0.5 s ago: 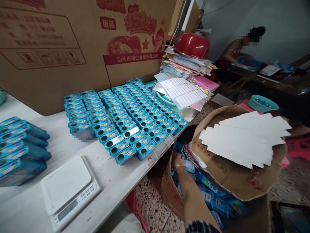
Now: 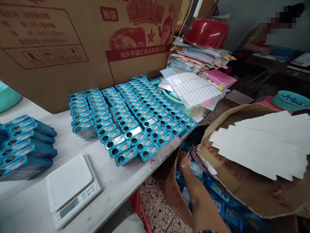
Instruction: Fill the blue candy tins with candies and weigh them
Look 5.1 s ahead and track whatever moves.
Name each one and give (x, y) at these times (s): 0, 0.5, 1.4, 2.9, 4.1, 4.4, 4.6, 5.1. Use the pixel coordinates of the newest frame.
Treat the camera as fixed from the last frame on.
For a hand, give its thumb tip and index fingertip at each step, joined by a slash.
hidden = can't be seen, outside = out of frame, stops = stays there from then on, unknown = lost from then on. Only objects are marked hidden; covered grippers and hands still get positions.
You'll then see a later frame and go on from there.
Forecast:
blue candy tin: hidden (156, 191) outside hidden hidden hidden hidden hidden
blue candy tin: hidden (155, 211) outside hidden hidden hidden hidden hidden
right hand: (180, 157)/(180, 154) (159, 225)/(164, 196) outside unknown

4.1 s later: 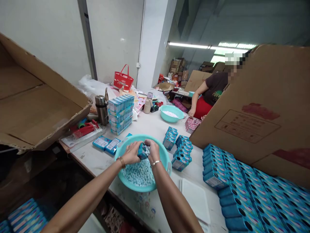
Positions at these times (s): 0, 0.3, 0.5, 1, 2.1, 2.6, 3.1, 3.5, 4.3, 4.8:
blue candy tin: (144, 149) (144, 149) (145, 151) (145, 152) (130, 144) (138, 152) (146, 154) (142, 146) (142, 148) (142, 149)
blue candy tin: (141, 153) (142, 153) (142, 155) (143, 158) (129, 153) (135, 157) (144, 158) (141, 151) (141, 153) (141, 154)
left hand: (139, 160)/(143, 144) (141, 161)/(143, 145) (141, 161)/(144, 145) (142, 162)/(145, 147) (133, 157)/(127, 142) (134, 164)/(135, 150) (143, 161)/(143, 148) (141, 157)/(139, 142) unknown
right hand: (148, 141)/(146, 142) (148, 142)/(146, 142) (148, 142)/(146, 142) (150, 146)/(148, 145) (127, 183)/(122, 176) (144, 154)/(143, 149) (149, 142)/(147, 145) (145, 136)/(144, 138) (144, 141)/(141, 141) (151, 138)/(146, 141)

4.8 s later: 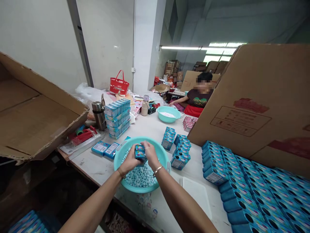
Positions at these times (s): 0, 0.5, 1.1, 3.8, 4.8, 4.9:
blue candy tin: (140, 149) (141, 150) (193, 174) (231, 185) (237, 199) (237, 195)
blue candy tin: (140, 155) (139, 157) (184, 185) (173, 193) hidden hidden
left hand: (142, 162)/(140, 145) (144, 164)/(140, 147) (193, 196)/(185, 165) (185, 201)/(181, 177) (226, 196)/(236, 193) (229, 197)/(238, 192)
right hand: (148, 138)/(144, 141) (150, 140)/(145, 142) (230, 185)/(226, 184) (212, 165)/(204, 161) (228, 189)/(229, 191) (228, 189)/(230, 192)

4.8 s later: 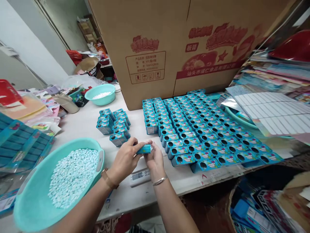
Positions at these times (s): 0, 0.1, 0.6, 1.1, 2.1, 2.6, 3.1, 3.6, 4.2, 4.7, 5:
blue candy tin: (144, 150) (142, 147) (140, 149) (139, 152) (139, 152) (139, 152) (140, 151) (140, 150) (137, 152) stops
left hand: (141, 151)/(148, 141) (141, 151)/(147, 141) (137, 155)/(137, 144) (119, 156)/(109, 139) (104, 184)/(103, 171) (102, 180)/(101, 166) (136, 154)/(135, 139) (141, 159)/(139, 144) (130, 164)/(127, 141) (130, 165)/(128, 144) (124, 161)/(122, 142)
right hand: (150, 139)/(151, 140) (150, 139)/(151, 140) (157, 135)/(157, 135) (161, 135)/(160, 139) (137, 143)/(141, 147) (143, 135)/(144, 137) (164, 139)/(163, 145) (159, 141)/(158, 148) (146, 138)/(146, 144) (129, 146)/(133, 150) (153, 133)/(154, 138)

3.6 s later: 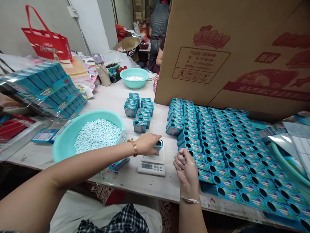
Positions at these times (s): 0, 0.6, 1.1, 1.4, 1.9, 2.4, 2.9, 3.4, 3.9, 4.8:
blue candy tin: (156, 144) (154, 145) (152, 145) (154, 145) (140, 142) (138, 131) (139, 131) (137, 130) stops
blue candy tin: (119, 164) (119, 164) (119, 164) (119, 164) (119, 164) (119, 164) (119, 164) (120, 161) (138, 151) (152, 142)
handful of pale candies: hidden hidden hidden hidden hidden hidden hidden (155, 157) (171, 156) (170, 142)
left hand: (158, 154)/(161, 139) (150, 154)/(152, 132) (148, 155)/(151, 135) (146, 149)/(147, 131) (142, 135)/(140, 129) (141, 124)/(138, 124) (141, 121)/(138, 122) (116, 174)/(120, 155) (132, 157)/(138, 138) (129, 160)/(128, 144)
right hand: (186, 147)/(181, 153) (176, 138)/(171, 143) (155, 138)/(156, 143) (186, 137)/(182, 142) (184, 150)/(180, 155) (171, 151)/(169, 156) (162, 151)/(161, 156) (156, 149)/(157, 147) (173, 150)/(175, 148) (175, 136)/(178, 135)

